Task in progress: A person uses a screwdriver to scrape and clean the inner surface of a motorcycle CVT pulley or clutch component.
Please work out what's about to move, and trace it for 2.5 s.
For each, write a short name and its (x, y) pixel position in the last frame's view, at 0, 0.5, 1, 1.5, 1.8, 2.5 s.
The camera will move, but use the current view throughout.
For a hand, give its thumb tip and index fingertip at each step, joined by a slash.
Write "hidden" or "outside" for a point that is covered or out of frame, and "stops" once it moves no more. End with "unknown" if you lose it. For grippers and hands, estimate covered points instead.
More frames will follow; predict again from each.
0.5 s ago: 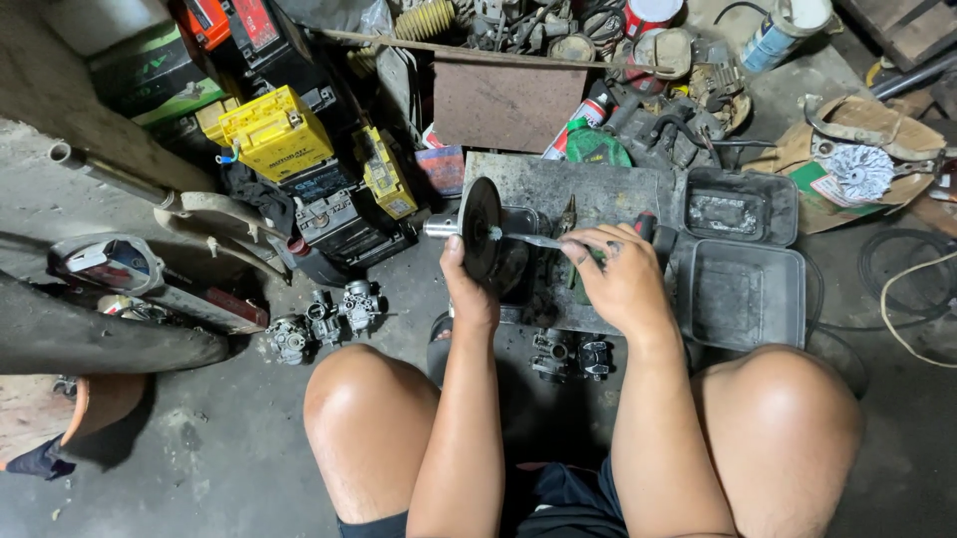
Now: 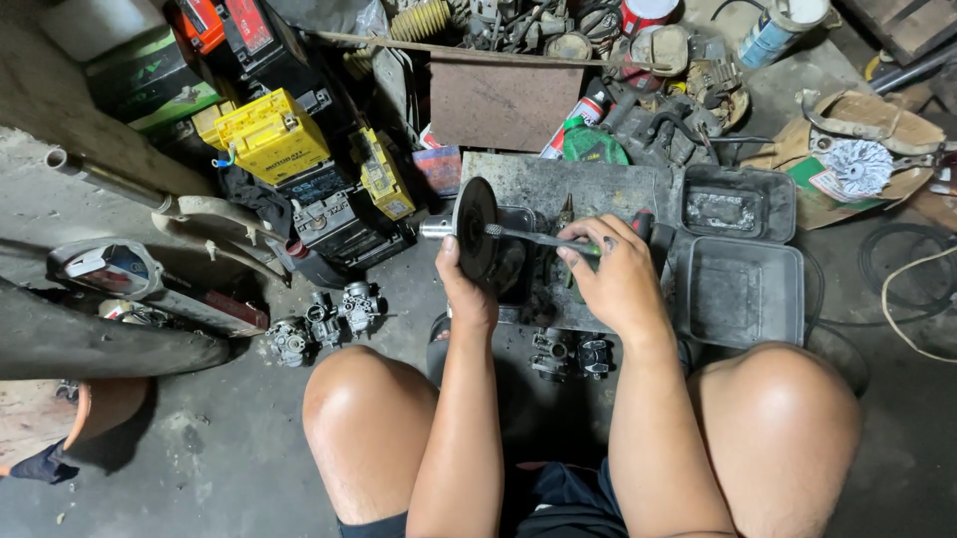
round metal CVT pulley with shaft: (474, 229) (467, 228) (481, 228) (476, 230) (444, 229) (436, 228)
thin green-handled cleaning tool: (544, 239) (558, 223) (566, 243) (560, 246) (553, 236) (513, 256)
left hand: (443, 233)/(476, 213) (439, 248)/(457, 209) (501, 263)/(472, 216) (488, 268)/(464, 219) (417, 256)/(433, 211) (396, 257)/(410, 202)
right hand: (563, 257)/(563, 242) (568, 234)/(568, 229) (578, 260)/(575, 238) (575, 246)/(567, 238) (559, 230)/(567, 236) (527, 260)/(525, 270)

